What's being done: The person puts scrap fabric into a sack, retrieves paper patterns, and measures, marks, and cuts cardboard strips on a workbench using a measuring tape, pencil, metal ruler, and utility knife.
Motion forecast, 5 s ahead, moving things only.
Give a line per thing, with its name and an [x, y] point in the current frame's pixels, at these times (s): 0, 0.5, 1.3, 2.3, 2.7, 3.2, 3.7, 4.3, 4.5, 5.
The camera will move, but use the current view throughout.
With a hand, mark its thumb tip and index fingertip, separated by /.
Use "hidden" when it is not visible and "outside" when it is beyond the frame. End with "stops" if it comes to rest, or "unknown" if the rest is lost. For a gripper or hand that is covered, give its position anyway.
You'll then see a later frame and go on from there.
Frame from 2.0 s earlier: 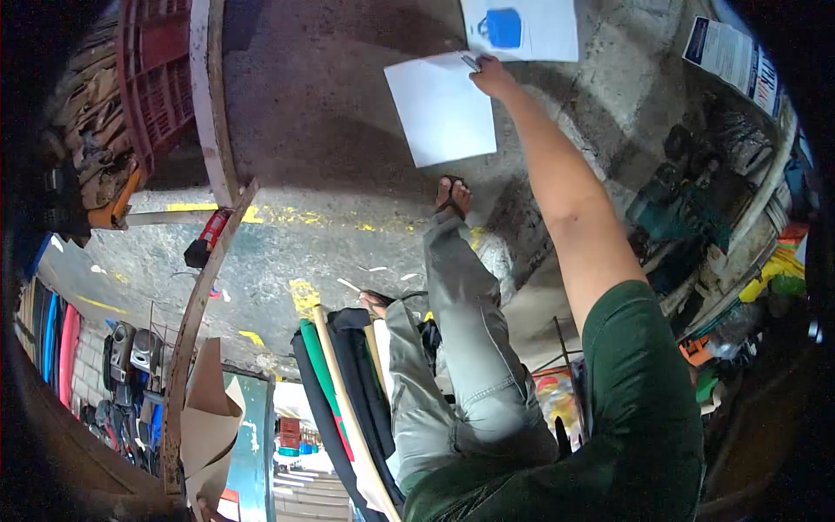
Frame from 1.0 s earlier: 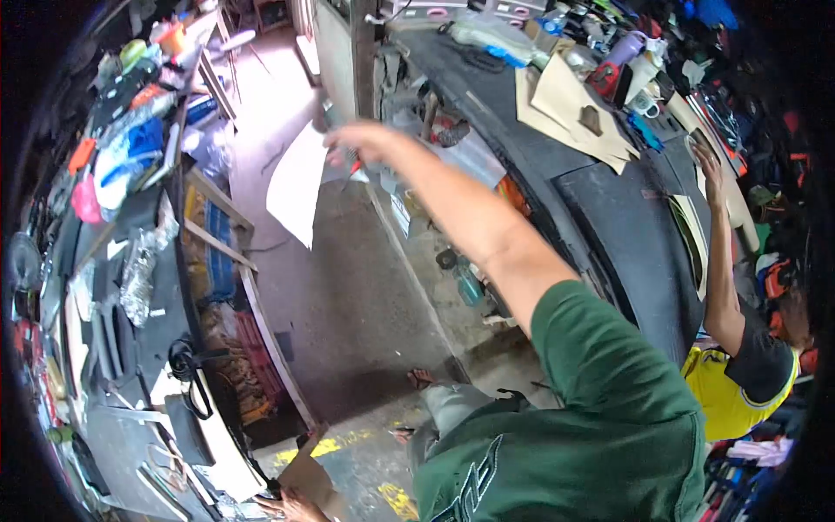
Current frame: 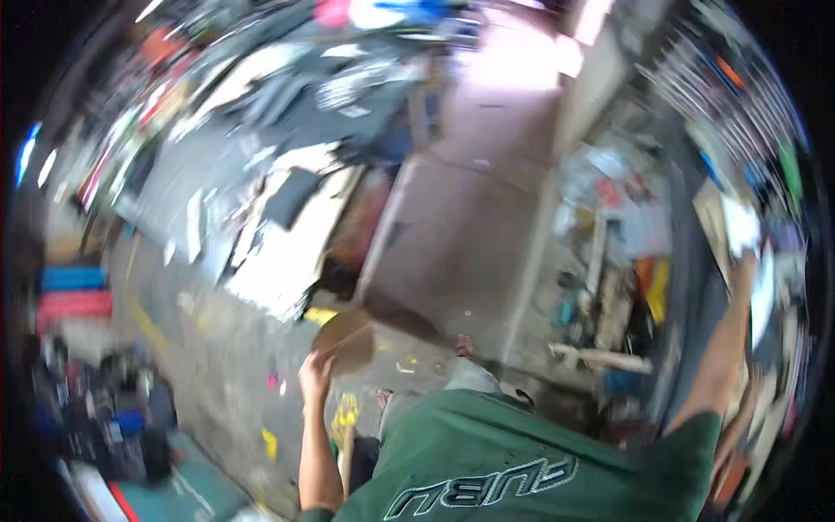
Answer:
utility knife: [473, 160] [358, 232] [253, 163] [176, 246] [176, 272] [178, 270] [170, 268] [184, 207] [181, 206] [183, 199]
large tan cardboard sheet: [346, 339] [227, 416] [147, 367] [184, 194] [167, 196] [167, 195] [166, 190] [165, 180] [165, 180] [159, 181]
narrow creased cardboard pattern: hidden [251, 420] [167, 358] [197, 170] [176, 171] [184, 170] [185, 167] [169, 183] stops
long metal ruler: hidden hidden [189, 167] [154, 188] [152, 212] [168, 208] [169, 202] [149, 167] stops
left hand: [334, 358]/[329, 353] [235, 422]/[233, 420] [151, 351]/[152, 352] [181, 155]/[178, 147] [188, 182]/[189, 163] [195, 189]/[200, 166] [198, 177]/[201, 161] [171, 198]/[177, 185] stops
right hand: [735, 246]/[733, 250] [337, 256]/[355, 253] [250, 156]/[259, 143] [171, 249]/[182, 245] [170, 272]/[180, 272] [172, 273]/[180, 273] [167, 266]/[173, 269] [180, 210]/[189, 202] [176, 209]/[186, 203] [179, 202]/[188, 194]

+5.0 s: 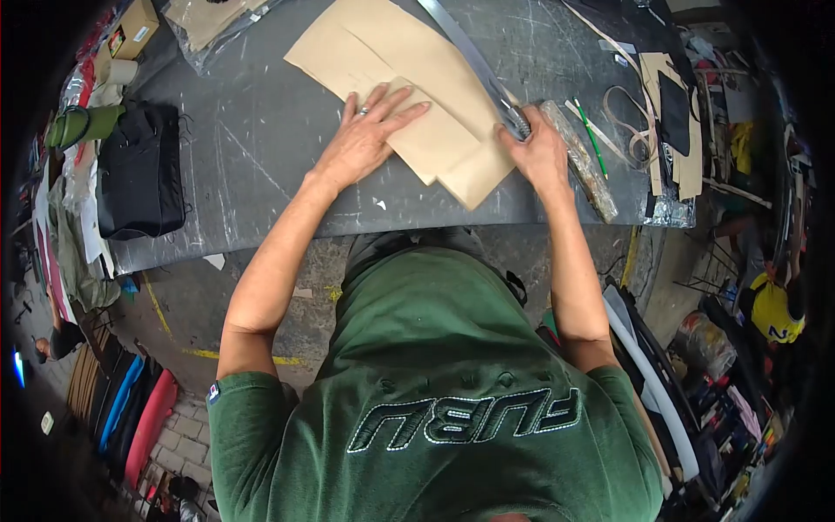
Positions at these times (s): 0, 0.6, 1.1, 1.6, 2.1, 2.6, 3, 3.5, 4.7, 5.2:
utility knife: [514, 120] [495, 195] [505, 214] [463, 85] [407, 5] [404, 4] [402, 4] [423, 33] [504, 207] [542, 212]
large tan cardboard sheet: [415, 91] [413, 119] [411, 124] [405, 117] stops
narrow creased cardboard pattern: [391, 107] [398, 123] [400, 131] [405, 144] [412, 147] stops
long metal ruler: [470, 55] [448, 97] [450, 109] [445, 98] [448, 95] [452, 108] stops
left hand: [393, 143]/[422, 105] [434, 99]/[395, 45] [438, 94]/[400, 33] [441, 108]/[404, 32] [442, 111]/[406, 34] [441, 112]/[403, 36] [442, 109]/[405, 38] [441, 109]/[409, 40] [441, 113]/[404, 36] [442, 114]/[405, 31]
right hand: [501, 128]/[520, 107] [484, 208]/[504, 188] [500, 227]/[514, 202] [460, 92]/[466, 70] [399, 5]/outside [398, 3]/outside [398, 8]/outside [423, 45]/[420, 23] [509, 214]/[509, 186] [545, 224]/[559, 194]

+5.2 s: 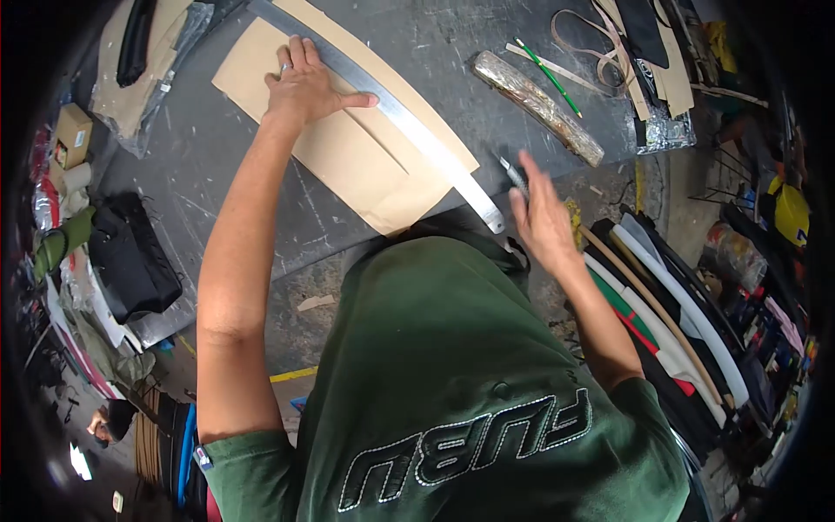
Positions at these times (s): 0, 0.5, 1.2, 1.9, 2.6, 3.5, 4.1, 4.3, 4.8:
utility knife: [514, 176] [514, 132] stops
large tan cardboard sheet: [352, 128] [352, 128] [352, 128] [352, 128] [336, 119] [284, 33] [296, 99] [310, 101] [294, 101]
narrow creased cardboard pattern: [350, 150] [350, 150] hidden hidden hidden outside [336, 64] [358, 79] [339, 108]
long metal ruler: [394, 112] [394, 112] [394, 112] [375, 89] [450, 80] [463, 106] stops
thin curled cardboard offcut: hidden hidden [324, 53] outside outside hidden hidden hidden hidden
green pencil: [549, 78] [549, 78] [549, 78] [549, 78] [549, 78] [546, 69] [589, 61] [574, 62] [441, 133]
pale pink measuring tape: [587, 46] [587, 46] [587, 46] [587, 46] [587, 46] [587, 46] [583, 31] [582, 35] [526, 76]
left hand: [371, 108]/[303, 39] [372, 108]/[306, 39] [344, 78]/[352, 71] outside [331, 126]/[386, 83] outside [330, 137]/[295, 106] [362, 154]/[340, 114] [375, 170]/[345, 115]
right hand: [517, 192]/[523, 155] [453, 141]/[461, 110] [439, 148]/[449, 142] [455, 209]/[487, 197] [495, 209]/[520, 203] [576, 90]/[581, 83] [595, 79]/[599, 66] [581, 81]/[585, 71] [441, 155]/[445, 144]

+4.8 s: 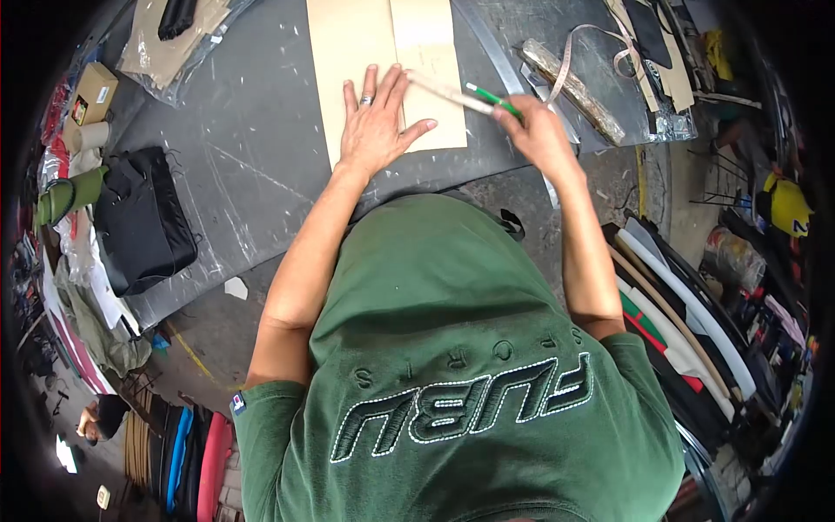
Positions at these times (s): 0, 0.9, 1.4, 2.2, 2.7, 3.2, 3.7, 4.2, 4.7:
large tan cardboard sheet: [359, 59] [356, 95] [359, 108] stops
narrow creased cardboard pattern: [428, 52] [432, 97] [432, 97] [432, 97] [432, 97] [452, 108] stops
green pencil: [496, 100] [471, 109] [468, 110] [470, 104] [474, 103] [505, 99] [491, 105] stops
pale pink measuring tape: [568, 59] [560, 80] [545, 84] [548, 81] [549, 83] [557, 78] [548, 78] stops
left hand: [434, 127]/[410, 75] [399, 144]/[385, 108] [410, 170]/[420, 138] [416, 172]/[416, 139] [412, 151]/[386, 109] [430, 153]/[434, 120] [446, 144]/[438, 122] [441, 142]/[429, 123] [439, 142]/[429, 124]
right hand: [501, 114]/[502, 108] [485, 121]/[484, 111] [474, 131]/[482, 125] [468, 130]/[483, 125] [471, 129]/[483, 124] [497, 127]/[505, 124] stops

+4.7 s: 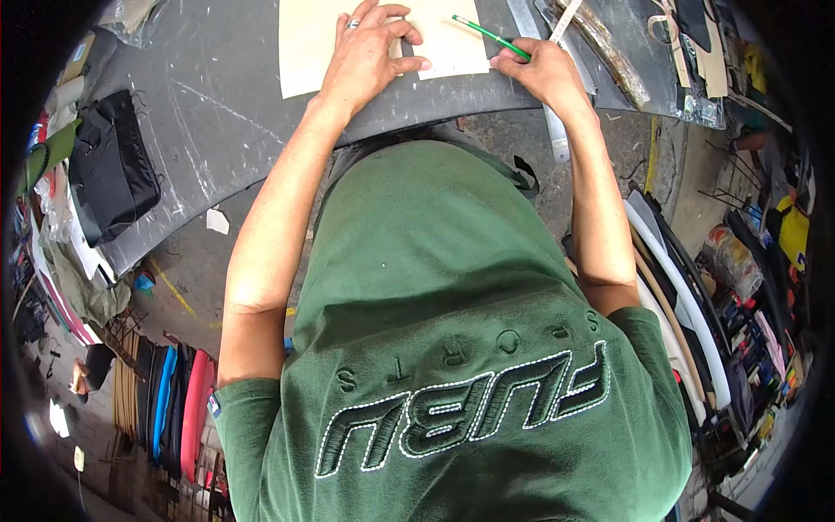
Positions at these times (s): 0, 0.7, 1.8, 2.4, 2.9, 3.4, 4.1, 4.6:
large tan cardboard sheet: [321, 31] [321, 31] [321, 31] [321, 31] outside [333, 5] [350, 22] [350, 22]
narrow creased cardboard pattern: [449, 33] [449, 33] outside outside outside stops
green pencil: [492, 37] [500, 34] [515, 52] [500, 55] [464, 26] [390, 30] [387, 27] [390, 23]
pale pink measuring tape: [566, 20] [565, 26] [587, 7] [584, 6] outside [495, 12] [490, 18] [489, 17]
left hand: [422, 67]/[411, 46] [425, 65]/[412, 42] outside outside [321, 68]/[291, 45] [352, 117]/[346, 79] [354, 118]/[337, 78] [355, 115]/[339, 76]
right hand: [495, 62]/[505, 56] [501, 63]/[516, 60] [521, 75]/[527, 75] [507, 79]/[512, 79] [426, 37]/[431, 36] [389, 59]/[402, 51] stops

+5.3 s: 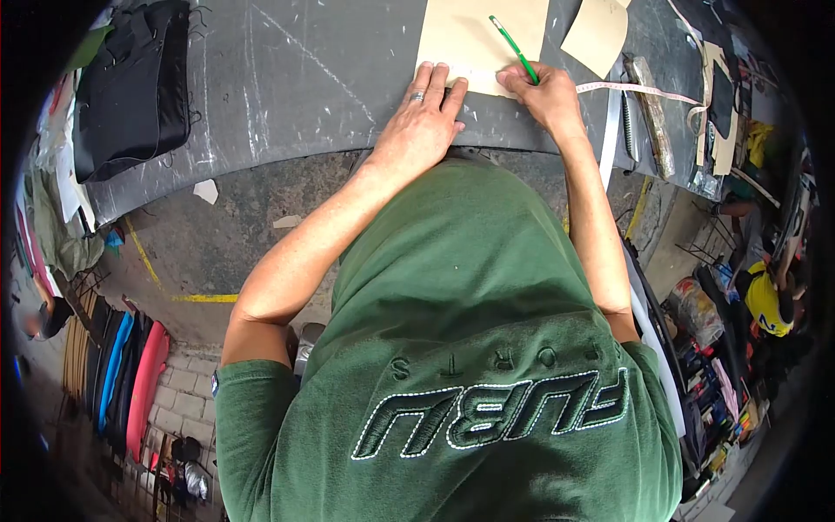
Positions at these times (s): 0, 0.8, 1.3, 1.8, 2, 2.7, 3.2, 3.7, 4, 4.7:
large tan cardboard sheet: [480, 31] [480, 31] [480, 31] [480, 31] [480, 31] [480, 31] [477, 1] [433, 63] [434, 48] [434, 48]
green pencil: [515, 50] [544, 80] [551, 75] [548, 74] [542, 73] [526, 134] [543, 69] [472, 26] [478, 23] [492, 13]
pale pink measuring tape: [603, 86] [620, 88] [619, 88] [618, 88] [619, 88] [635, 90] [633, 67] [580, 22] [578, 22] [581, 15]
left hand: [462, 121]/[462, 78] [463, 116]/[457, 77] [459, 116]/[457, 76] [458, 115]/[457, 76] [457, 114]/[456, 77] [436, 38]/[405, 18] [412, 102]/[410, 91] [345, 187]/[339, 178] [439, 70]/[441, 30] [457, 18]/outside
right hand: [500, 77]/[510, 75] [500, 65]/[500, 60] [503, 68]/[509, 67] [499, 68]/[509, 67] [499, 69]/[506, 72] [515, 101]/[512, 88] [532, 23]/[533, 21] outside outside outside

